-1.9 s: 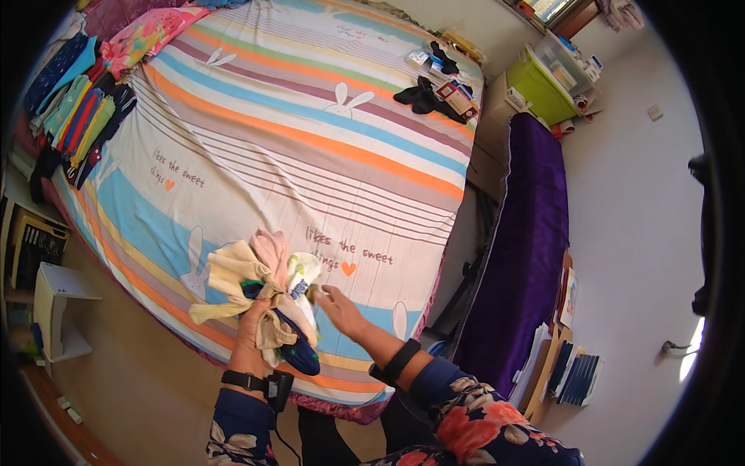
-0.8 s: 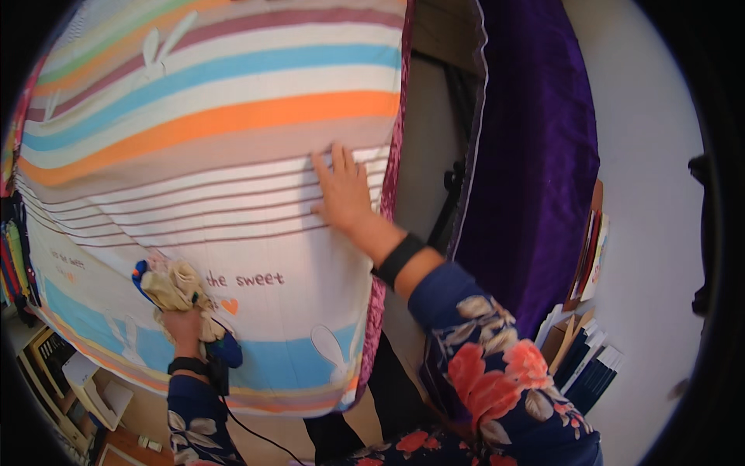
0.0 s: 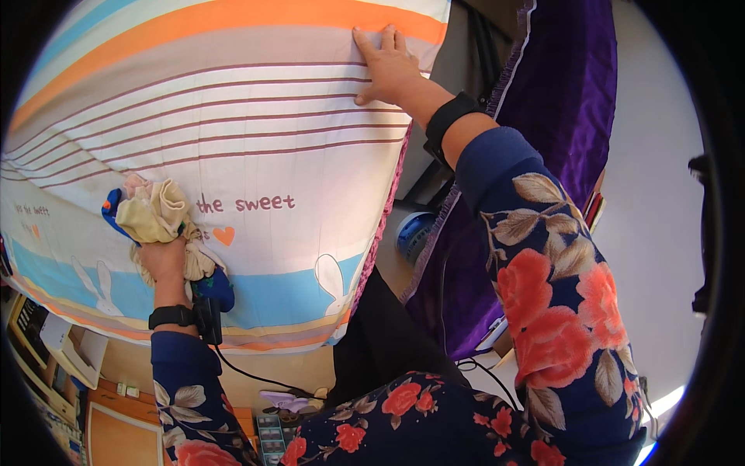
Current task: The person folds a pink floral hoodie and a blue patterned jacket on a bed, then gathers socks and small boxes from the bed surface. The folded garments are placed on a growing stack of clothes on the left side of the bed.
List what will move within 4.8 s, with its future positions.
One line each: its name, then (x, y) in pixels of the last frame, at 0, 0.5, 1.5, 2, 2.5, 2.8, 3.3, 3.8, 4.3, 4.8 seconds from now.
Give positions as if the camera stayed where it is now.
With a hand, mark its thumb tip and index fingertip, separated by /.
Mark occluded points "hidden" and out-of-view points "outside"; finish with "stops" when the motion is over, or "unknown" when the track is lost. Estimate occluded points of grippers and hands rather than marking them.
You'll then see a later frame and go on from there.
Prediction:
bundle of light and blue socks: (160, 221) (168, 219) (182, 218) (171, 206) (183, 227) (173, 229) (175, 47) (181, 50) stops
left hand: (180, 231)/(156, 221) (182, 230)/(160, 226) (196, 217)/(174, 206) (186, 199)/(171, 186) (200, 227)/(178, 212) (190, 233)/(169, 212) (187, 61)/(139, 68) (187, 68)/(144, 73) stops
right hand: (359, 98)/(354, 30) (369, 105)/(361, 32) (377, 115)/(375, 44) (377, 111)/(375, 39) (374, 116)/(373, 47) (374, 101)/(367, 51) (382, 85)/(368, 53) unknown

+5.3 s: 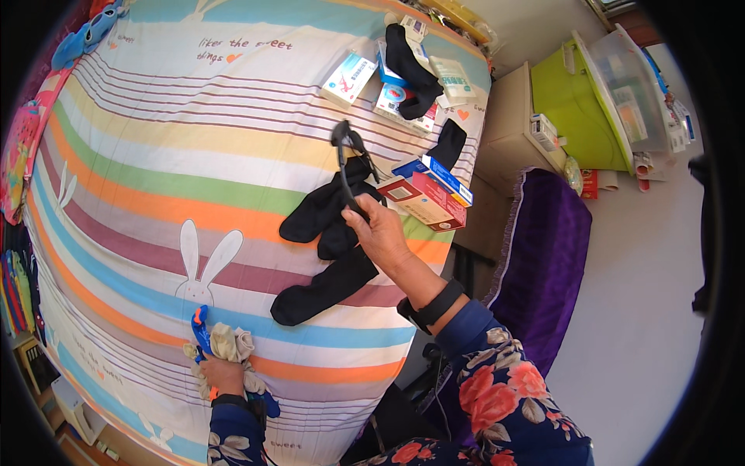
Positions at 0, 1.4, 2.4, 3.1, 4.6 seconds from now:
bundle of light and blue socks: (227, 346) (219, 343) (203, 333) (191, 334) (219, 348)
black wired headset: (354, 165) (549, 148) (653, 310) (575, 317) hidden
blue, white and yellow medicine box: (439, 177) (439, 177) (439, 177) (439, 177) (436, 158)
left hand: (234, 362)/(204, 355) (229, 362)/(196, 352) (216, 352)/(196, 337) (214, 356)/(194, 334) (231, 363)/(202, 355)
right hand: (345, 214)/(353, 210) (606, 203)/(590, 188) (649, 322)/(646, 324) (542, 328)/(563, 318) (438, 185)/(449, 143)

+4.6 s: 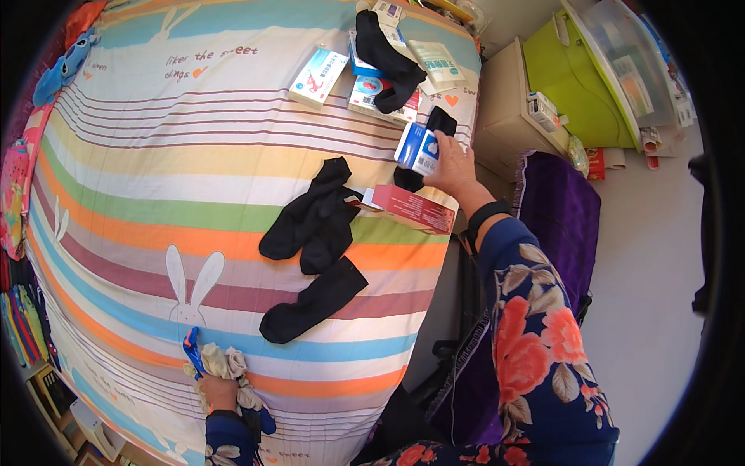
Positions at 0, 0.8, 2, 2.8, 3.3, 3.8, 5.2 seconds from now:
blue, white and yellow medicine box: (424, 151) (385, 220) (396, 193) (404, 252) (417, 270) (402, 206) (294, 333)
red and cream medicine box: (411, 209) (411, 209) (370, 165) (404, 223) (426, 238) (387, 150) (275, 269)
silver foil packet: hidden hidden hidden hidden (425, 230) hidden (276, 187)
right hand: (429, 180)/(437, 132) (398, 242)/(399, 198) (419, 216)/(423, 167) (421, 249)/(443, 212) (424, 276)/(460, 235) (402, 246)/(427, 201) (319, 281)/(320, 225)

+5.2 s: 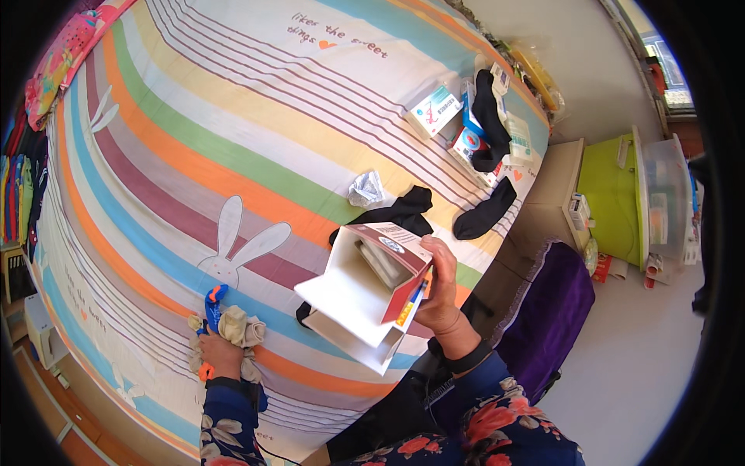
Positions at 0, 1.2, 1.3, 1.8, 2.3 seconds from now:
blue, white and yellow medicine box: (361, 326) (414, 325) (405, 303) (390, 305) (390, 305)
red and cream medicine box: (378, 268) (413, 270) (417, 263) (406, 263) (417, 267)
right hand: (391, 288)/(430, 247) (416, 295)/(444, 249) (422, 290)/(450, 252) (423, 312)/(445, 254) (445, 295)/(443, 246)

